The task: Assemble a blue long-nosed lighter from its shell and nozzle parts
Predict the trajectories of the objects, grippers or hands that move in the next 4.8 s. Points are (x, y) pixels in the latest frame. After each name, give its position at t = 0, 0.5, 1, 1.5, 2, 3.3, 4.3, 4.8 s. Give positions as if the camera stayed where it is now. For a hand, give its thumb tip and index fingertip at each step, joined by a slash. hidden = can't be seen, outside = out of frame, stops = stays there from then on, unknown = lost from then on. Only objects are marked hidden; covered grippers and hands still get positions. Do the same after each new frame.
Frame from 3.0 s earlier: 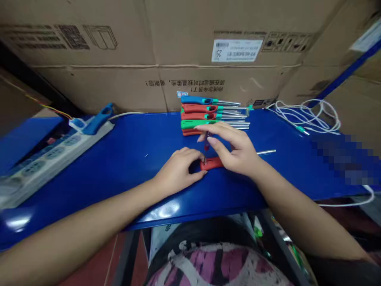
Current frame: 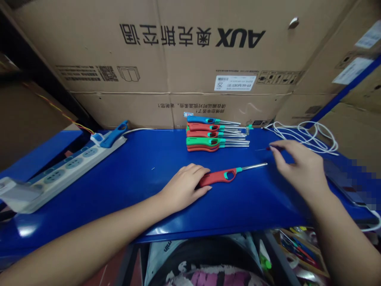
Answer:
red long-nosed lighter: (225, 176) (228, 147) (215, 126) (214, 125) (212, 122) (218, 130) (230, 136) (230, 136)
small red-handled screwdriver: (269, 149) (273, 162) (271, 159) (270, 158) (271, 158) (273, 160) stops
green long-nosed lighter: (208, 141) (208, 141) (208, 141) (208, 141) (208, 141) (208, 141) (207, 166) (207, 159)
blue lighter shell half: (114, 137) (114, 137) (114, 137) (114, 137) (114, 137) (114, 137) (120, 130) (122, 128)
blue lighter shell half: (114, 134) (114, 134) (114, 134) (114, 134) (114, 134) (114, 134) (121, 127) (124, 124)
left hand: (210, 188)/(211, 174) (203, 151)/(212, 144) (198, 134)/(203, 130) (197, 132)/(200, 129) (196, 132)/(199, 129) (199, 136)/(200, 131) (144, 129)/(132, 122) (130, 134)/(123, 132)
right hand: (272, 149)/(267, 146) (274, 168)/(267, 164) (274, 167)/(267, 163) (274, 167)/(267, 163) (273, 168)/(267, 162) (266, 168)/(264, 161) (216, 174)/(216, 171) (216, 164)/(217, 163)

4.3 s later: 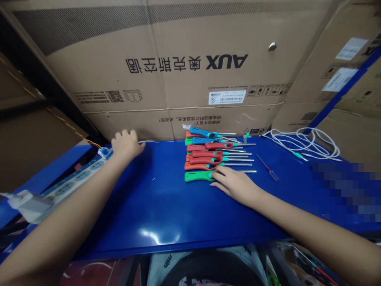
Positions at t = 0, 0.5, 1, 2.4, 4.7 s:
blue lighter shell half: (125, 144) (126, 142) (177, 155) (216, 189) (219, 207)
blue lighter shell half: (126, 141) (128, 138) (178, 151) (215, 185) (211, 183)
left hand: (145, 142)/(136, 136) (133, 147)/(127, 145) (178, 162)/(179, 151) (207, 192)/(210, 177) (213, 218)/(218, 200)
right hand: (213, 183)/(213, 181) (214, 173)/(215, 172) (216, 176)/(214, 167) (237, 186)/(237, 189) (244, 135)/(249, 132)

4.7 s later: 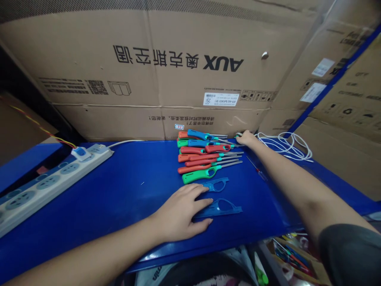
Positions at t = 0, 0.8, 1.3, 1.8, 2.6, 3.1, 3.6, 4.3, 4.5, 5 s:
blue lighter shell half: (217, 210) (218, 209) (218, 209) (209, 204) stops
metal nozzle tube with wires: hidden hidden hidden (282, 146) (224, 192) (231, 203) (231, 204) (230, 204) (231, 203) (234, 202)
small green trigger: (239, 135) (256, 155) (258, 157) stops
small clear gas tank: (241, 137) (261, 156) (265, 157) stops
left hand: (210, 222)/(214, 202) (212, 220)/(215, 201) (211, 218)/(214, 207) (200, 211)/(203, 205) (202, 196)/(210, 186) (204, 195)/(208, 194) (201, 199)/(207, 198) (202, 200)/(203, 201) (197, 204)/(200, 199) (197, 209)/(202, 193)
right hand: (235, 137)/(238, 134) (254, 154)/(262, 155) unknown

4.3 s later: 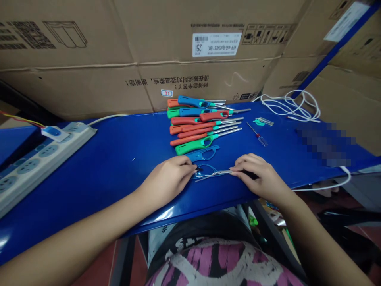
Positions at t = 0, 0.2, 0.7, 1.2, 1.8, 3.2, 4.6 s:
metal nozzle tube with wires: (226, 172) (226, 171) (230, 170) (238, 166) stops
left hand: (195, 171)/(198, 171) (191, 175)/(194, 169) (192, 179)/(196, 163) (196, 180)/(199, 169) (196, 181)/(204, 178) stops
right hand: (233, 172)/(232, 173) (233, 171)/(231, 173) (226, 174)/(222, 166) (209, 169)/(208, 173) (216, 173)/(216, 175) (222, 175)/(216, 176) (261, 126)/(258, 122)

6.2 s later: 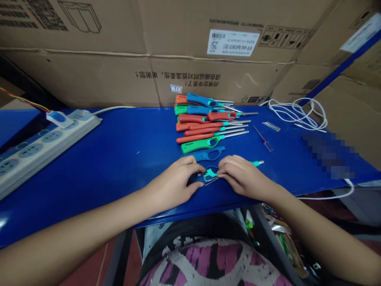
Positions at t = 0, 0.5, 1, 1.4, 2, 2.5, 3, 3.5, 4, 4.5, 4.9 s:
blue lighter shell half: (206, 176) (206, 177) (210, 176) (208, 174) (212, 171) (208, 172) stops
small clear gas tank: (271, 126) (271, 126) (271, 126) (269, 124) (265, 120) (200, 155) (203, 163) (203, 161) (200, 159) (200, 161) (201, 165)
left hand: (202, 182)/(207, 173) (201, 182)/(206, 173) (198, 183)/(208, 171) (198, 182)/(201, 171) (204, 179)/(205, 166) (207, 161)/(208, 159) (207, 163)/(209, 172) (208, 165)/(211, 159) (200, 156)/(205, 165) (205, 162)/(209, 162) (208, 165)/(213, 165)
right hand: (221, 175)/(219, 178) (224, 175)/(217, 178) (226, 177)/(215, 178) (259, 135)/(255, 130) (264, 126)/(266, 125) (203, 181)/(204, 172) (215, 176)/(211, 177) (217, 173)/(207, 170) (216, 172)/(208, 170) (218, 172)/(206, 168) (219, 170)/(207, 167)

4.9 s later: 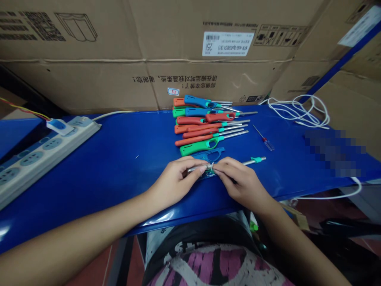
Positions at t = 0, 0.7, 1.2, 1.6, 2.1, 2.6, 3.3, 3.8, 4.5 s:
right hand: (218, 172)/(206, 170) (220, 167)/(216, 168) (220, 167)/(216, 169) (220, 169)/(215, 169) (218, 171)/(215, 173) (218, 172)/(215, 174) (219, 170)/(211, 164) (216, 175)/(214, 173) (216, 172)/(211, 172)

